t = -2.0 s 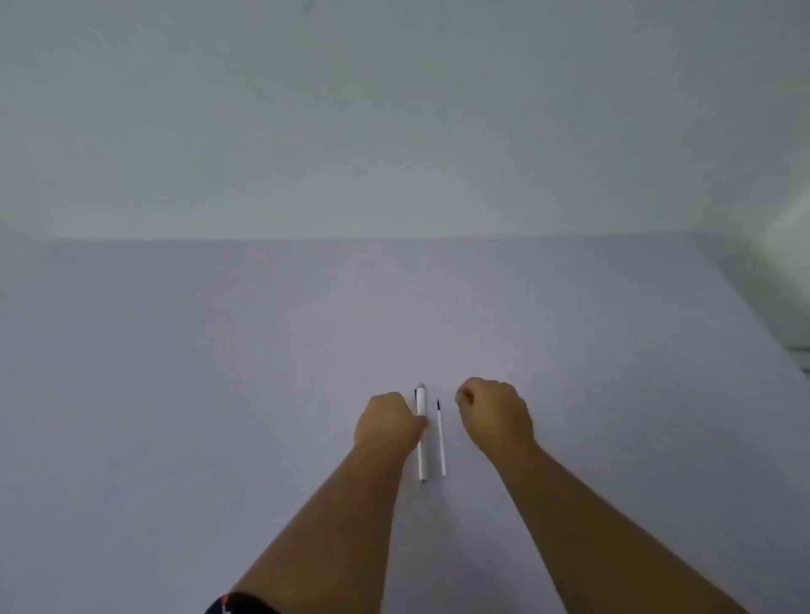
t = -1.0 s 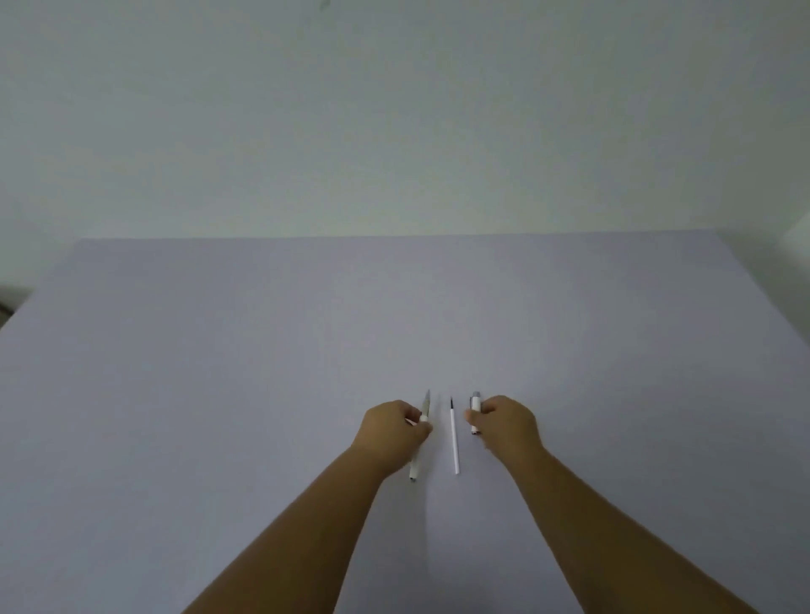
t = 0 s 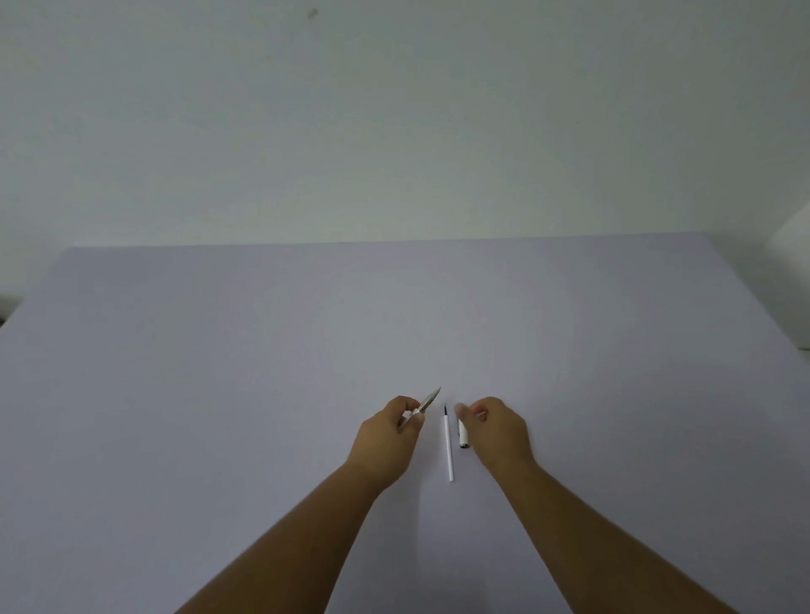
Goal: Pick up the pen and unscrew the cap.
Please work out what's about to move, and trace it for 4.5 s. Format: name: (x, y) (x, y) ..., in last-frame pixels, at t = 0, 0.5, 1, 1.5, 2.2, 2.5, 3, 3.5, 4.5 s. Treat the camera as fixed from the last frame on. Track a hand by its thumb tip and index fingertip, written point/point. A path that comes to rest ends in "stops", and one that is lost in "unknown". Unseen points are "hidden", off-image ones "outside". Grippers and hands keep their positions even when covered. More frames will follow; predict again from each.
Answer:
white pen barrel: (410, 417) (411, 414) (406, 411) (401, 409) (404, 396) (408, 395) (408, 392) (405, 394) (391, 387)
silver pen tip section: (430, 399) (428, 409) (421, 412) (420, 409) (432, 396) (438, 392) (433, 390) (427, 394) (443, 368)
left hand: (416, 407)/(420, 405) (413, 408)/(421, 428) (412, 405)/(417, 426) (409, 404)/(402, 416) (413, 391)/(409, 396) (416, 387)/(411, 391) (416, 384)/(410, 391) (411, 387)/(406, 392) (402, 379)/(408, 377)
right hand: (459, 402)/(472, 417) (430, 395)/(433, 403) (426, 406)/(424, 413) (416, 398)/(422, 409) (423, 398)/(424, 394) (422, 401)/(424, 390) (426, 390)/(430, 390) (425, 385)/(426, 393) (440, 373)/(435, 363)

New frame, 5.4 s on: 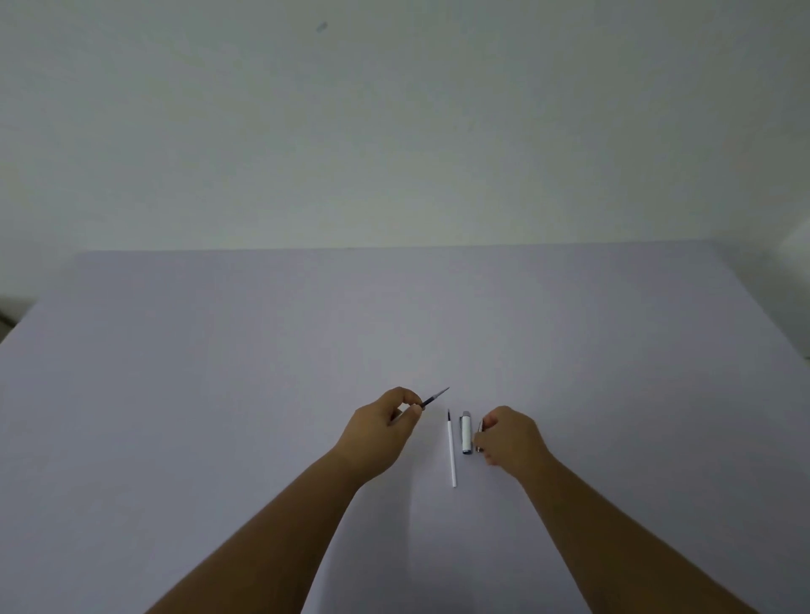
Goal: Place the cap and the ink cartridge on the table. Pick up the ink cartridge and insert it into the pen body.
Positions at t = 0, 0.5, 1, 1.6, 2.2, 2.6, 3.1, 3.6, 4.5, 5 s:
white pen barrel: (405, 413) (408, 414) (422, 411) (418, 421) (409, 429) (395, 431) (403, 429) (419, 429) (409, 437) (407, 438)
silver pen tip section: (481, 436) (475, 435) (475, 437) (475, 437) (475, 437) (475, 437) (475, 437) (475, 437) (476, 436) (476, 405)
white ink cartridge: (452, 449) (452, 449) (452, 449) (452, 449) (452, 449) (456, 457) (438, 394) (444, 407) (424, 421) (423, 424)
clear ink cartridge with dark ink: (429, 400) (432, 403) (444, 402) (487, 450) (486, 462) stops
left hand: (415, 402)/(422, 407) (417, 404)/(425, 409) (434, 400)/(439, 405) (421, 420)/(430, 418) (418, 424)/(422, 421) (403, 427)/(406, 422) (409, 425)/(413, 423) (426, 426)/(431, 424) (420, 429)/(428, 422) (417, 432)/(426, 426)
right hand: (480, 441)/(480, 436) (476, 433)/(483, 425) (449, 396)/(445, 399) (486, 422)/(495, 445) (455, 403)/(458, 409) (441, 407)/(447, 412) (463, 364)/(454, 377) (467, 383)/(460, 390) (481, 420)/(485, 428) (475, 402)/(480, 419)

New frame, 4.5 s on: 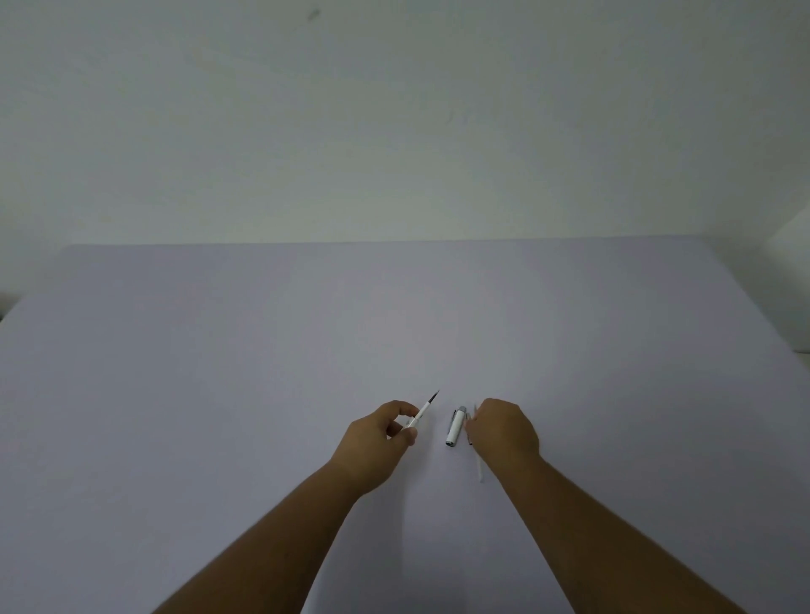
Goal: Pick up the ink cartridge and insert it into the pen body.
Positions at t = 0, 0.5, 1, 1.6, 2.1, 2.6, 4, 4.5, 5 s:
white pen barrel: (404, 432) (401, 433) (407, 429) (415, 417) (415, 403) (418, 392) (427, 384) (432, 382) (426, 377)
silver pen tip section: (471, 430) (471, 399) (447, 386) (437, 403) (443, 395) (446, 383) (458, 371) (465, 364) (464, 360)
left hand: (415, 423)/(423, 416) (411, 426)/(421, 420) (418, 421)/(427, 413) (420, 413)/(420, 417) (422, 397)/(421, 404) (425, 387)/(426, 393) (435, 377)/(435, 381) (439, 376)/(439, 382) (433, 369)/(436, 377)
right hand: (476, 414)/(479, 422) (470, 396)/(474, 413) (453, 382)/(446, 381) (436, 392)/(434, 394) (433, 376)/(440, 398) (438, 364)/(444, 386) (444, 354)/(446, 375) (449, 354)/(443, 360) (445, 346)/(446, 368)

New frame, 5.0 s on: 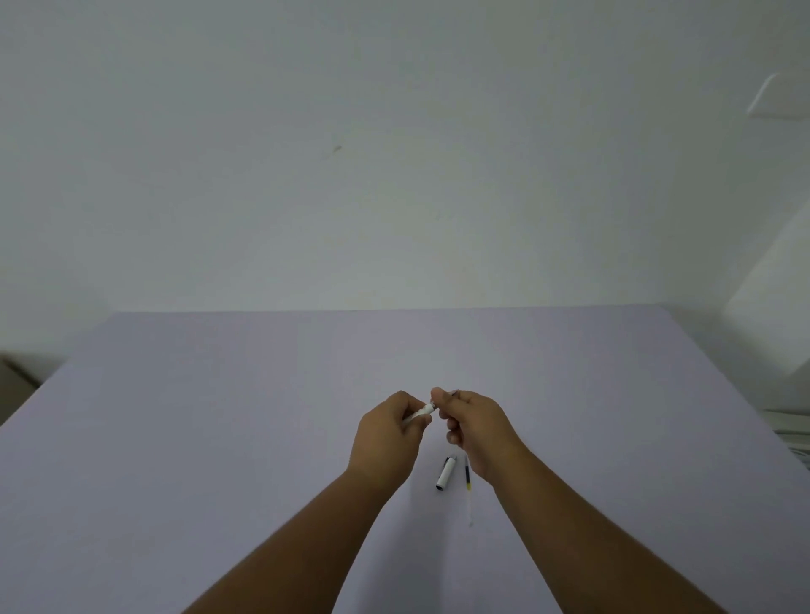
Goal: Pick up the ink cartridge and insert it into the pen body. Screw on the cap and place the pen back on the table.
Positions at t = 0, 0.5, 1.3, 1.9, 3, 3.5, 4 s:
white pen barrel: (416, 415) (411, 439) (402, 466) (409, 469) (422, 495) stops
white pen cap with clip: (447, 472) (447, 472) (439, 396) (427, 421) (418, 445) stops
silver pen tip section: (445, 399) (426, 419) (420, 426) hidden hidden hidden hidden
clear ink cartridge with dark ink: (468, 489) (468, 489) (468, 489) (468, 489) (457, 487) (441, 486) (439, 485)
left hand: (422, 408)/(424, 415) (410, 433)/(421, 444) (414, 447)/(418, 453) (420, 445)/(422, 453) (426, 475)/(420, 476) (424, 481)/(418, 477) (423, 482)/(416, 476)
right hand: (432, 389)/(432, 408) (430, 401)/(423, 418) (448, 385)/(444, 389) (424, 404)/(422, 417) (462, 482)/(460, 479) (446, 480)/(444, 478) (439, 481)/(439, 479)

